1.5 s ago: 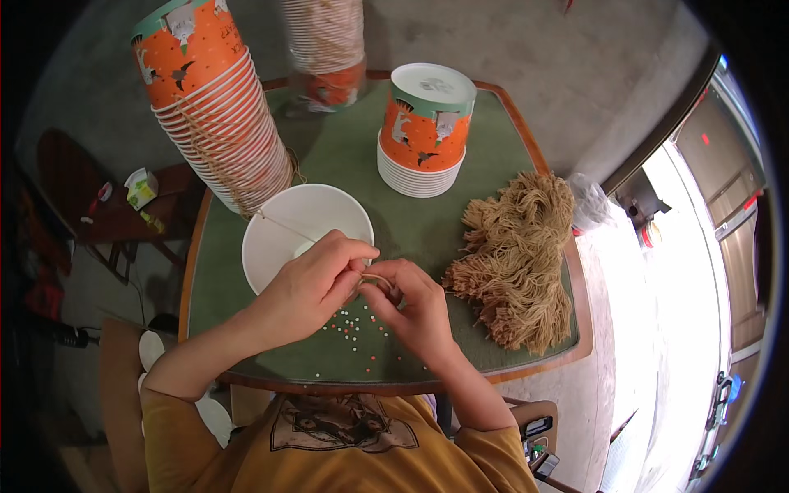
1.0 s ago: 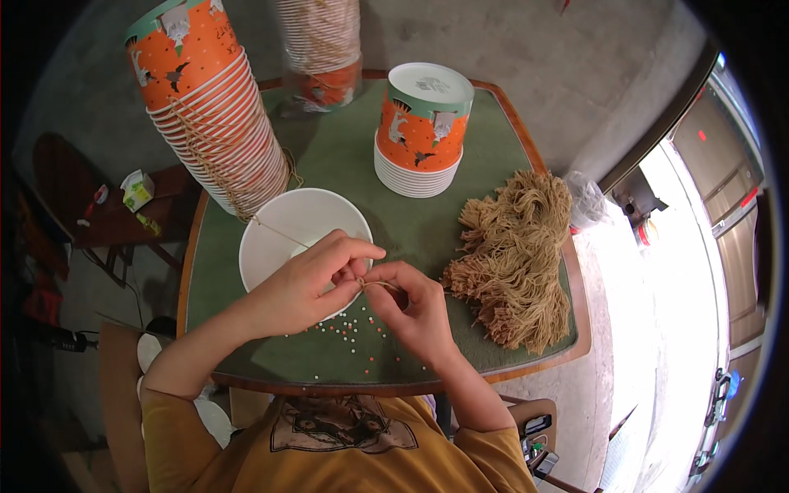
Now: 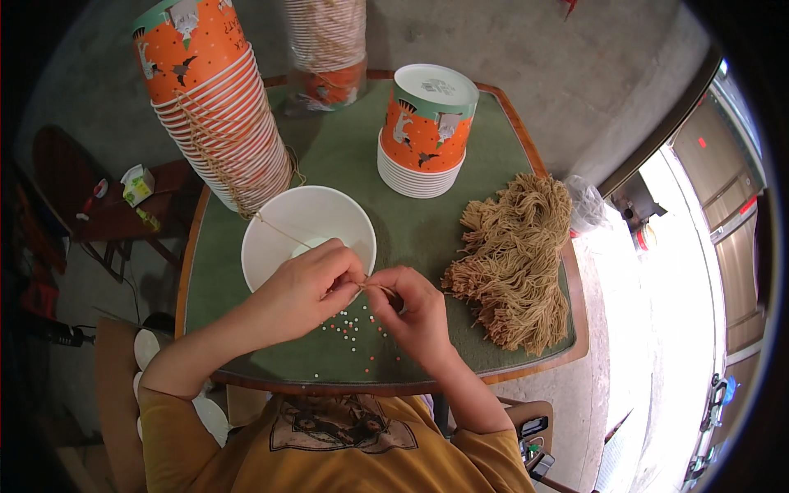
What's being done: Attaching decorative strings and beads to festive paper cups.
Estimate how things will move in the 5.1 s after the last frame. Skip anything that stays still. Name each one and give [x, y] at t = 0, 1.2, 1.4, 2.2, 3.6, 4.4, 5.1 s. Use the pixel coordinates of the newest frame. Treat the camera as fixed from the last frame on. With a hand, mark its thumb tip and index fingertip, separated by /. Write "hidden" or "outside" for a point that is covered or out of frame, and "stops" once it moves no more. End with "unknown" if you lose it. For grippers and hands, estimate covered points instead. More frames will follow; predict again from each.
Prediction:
piece of jute twine: [308, 245] [302, 244] [302, 245] [304, 242] [307, 248] [330, 260] [313, 265]
left hand: [355, 294]/[353, 283] [355, 287]/[355, 257] [354, 288]/[355, 256] [356, 286]/[359, 254] [350, 281]/[347, 276] [338, 316]/[336, 301] [307, 333]/[304, 322]
right hand: [371, 291]/[373, 285] [367, 287]/[371, 284] [368, 287]/[372, 281] [370, 294]/[378, 275] [367, 302]/[375, 294] [368, 322]/[379, 310] [328, 356]/[319, 343]

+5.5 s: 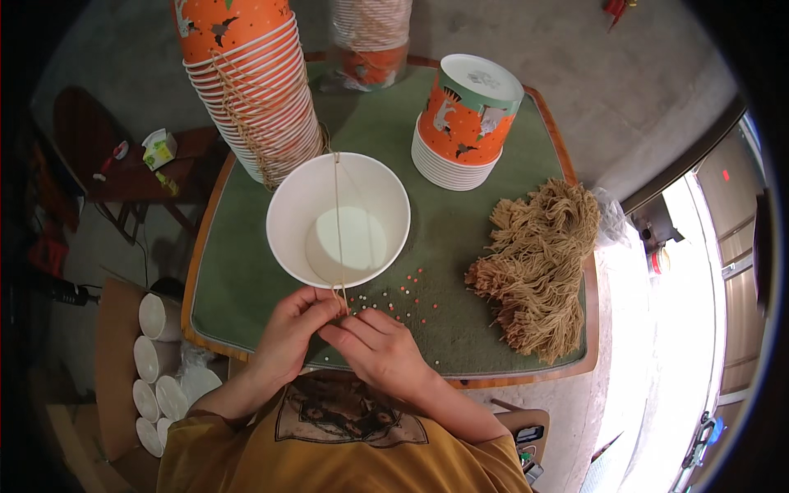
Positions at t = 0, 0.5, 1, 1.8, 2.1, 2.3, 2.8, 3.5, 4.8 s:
orange festive paper cup: [338, 222] [364, 212] [361, 211] [202, 10] hidden hidden outside outside [232, 1]
orange festive paper cup: [470, 110] [470, 110] [470, 110] [470, 110] [470, 110] [470, 110] [470, 110] [470, 110] [495, 29]
piece of jute twine: [340, 246] [364, 242] [399, 193] [329, 46] outside outside outside hidden hidden
left hand: [333, 302]/[338, 301] [316, 261]/[319, 267] [293, 258]/[293, 245] unknown
right hand: [346, 346]/[331, 332] [340, 350]/[324, 343] [404, 269]/[402, 228] outside outside outside outside [289, 11]/[294, 2] [519, 33]/[545, 12]

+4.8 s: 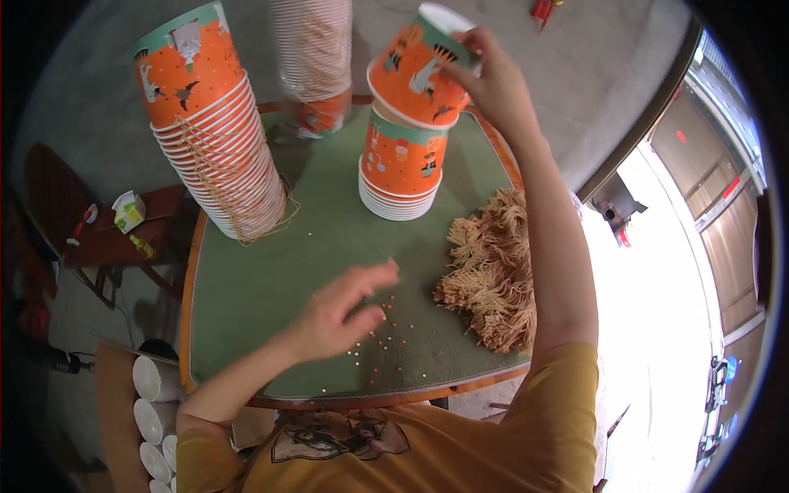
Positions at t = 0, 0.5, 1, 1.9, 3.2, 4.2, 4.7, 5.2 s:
orange festive paper cup: [423, 68] [376, 225] [366, 250] [365, 255] [358, 247] [361, 247] [354, 254] [344, 271]
piece of jute twine: hidden hidden hidden [439, 328] [387, 299] [397, 280] [413, 278] [392, 304]
left hand: [378, 319]/[391, 265] [365, 291]/[374, 252] [365, 315]/[387, 287] [367, 346]/[371, 330] [366, 301]/[386, 281] [388, 269]/[389, 269] [403, 285]/[403, 282] [391, 297]/[393, 297]
right hand: [444, 68]/[466, 42] [477, 256]/[478, 247] [484, 288]/[483, 284] [382, 350]/[383, 348] [385, 304]/[393, 296] [399, 286]/[402, 281] [425, 272]/[423, 272] [402, 301]/[395, 296]

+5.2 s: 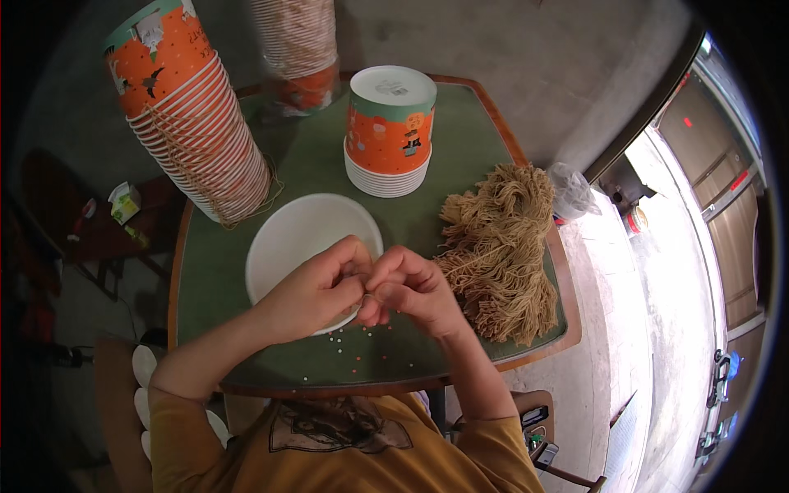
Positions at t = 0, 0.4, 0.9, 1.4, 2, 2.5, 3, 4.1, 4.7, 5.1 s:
orange festive paper cup: [313, 254] [299, 279] [311, 281] [328, 271] stops
piece of jute twine: [367, 291] [367, 292] [383, 286] [409, 282] [407, 278] [400, 283] [390, 290] [402, 310] [388, 315] [395, 300]
left hand: [366, 283]/[368, 283] [361, 285]/[366, 279] [381, 300]/[383, 305] [394, 295]/[397, 297] [395, 293]/[395, 298] [388, 295]/[392, 295] [380, 298]/[390, 283] [384, 310]/[385, 300] [374, 309]/[371, 302] [378, 310]/[375, 294]
right hand: [379, 287]/[371, 281] [359, 266]/[352, 260] [415, 261]/[408, 261] [398, 315]/[405, 310] [395, 306]/[406, 304] [384, 317]/[392, 309] [393, 314]/[399, 299] [391, 312]/[403, 305] [385, 319]/[395, 309] [393, 305]/[394, 305]

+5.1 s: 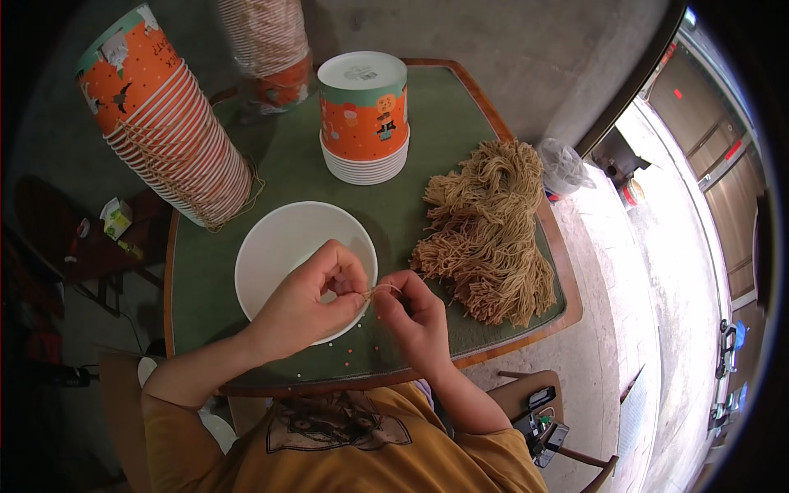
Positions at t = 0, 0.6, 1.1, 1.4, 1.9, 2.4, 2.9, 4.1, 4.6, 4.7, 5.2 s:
right hand: [377, 294]/[379, 294] [380, 296]/[385, 290] [381, 296]/[392, 284] [378, 302]/[387, 289] [382, 303]/[382, 289] [378, 308]/[385, 296] stops

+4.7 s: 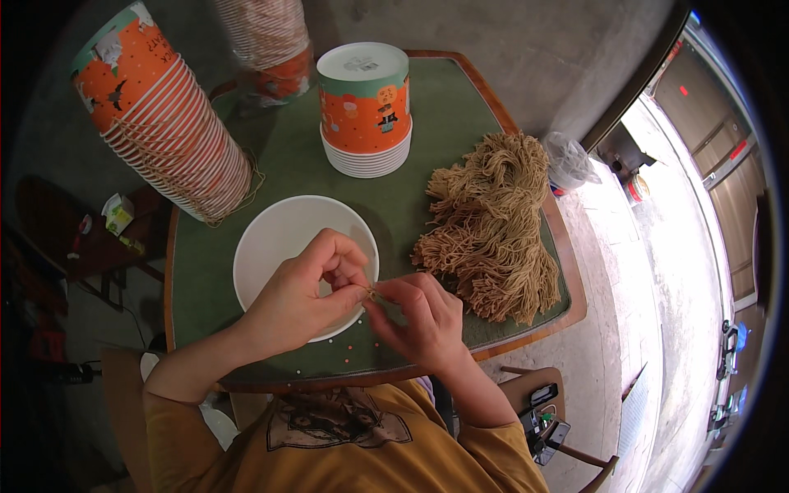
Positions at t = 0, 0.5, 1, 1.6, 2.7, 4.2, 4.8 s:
orange festive paper cup: [304, 260] [304, 260] [304, 260] [304, 260] [290, 236] [270, 241] [270, 241]
piece of jute twine: [372, 293] [374, 292] [373, 289] [369, 311] [376, 319] [353, 349] [360, 347]
left hand: [361, 292]/[358, 267] [362, 294]/[361, 268] [360, 299]/[365, 273] [354, 290]/[355, 285] [268, 298]/[274, 288] [275, 312]/[286, 318] [271, 306]/[283, 309]
right hand: [373, 299]/[387, 289] [380, 299]/[385, 292] [384, 292]/[386, 290] [375, 323]/[377, 325] [314, 342]/[317, 339] [309, 378]/[310, 374] [309, 377]/[308, 370]

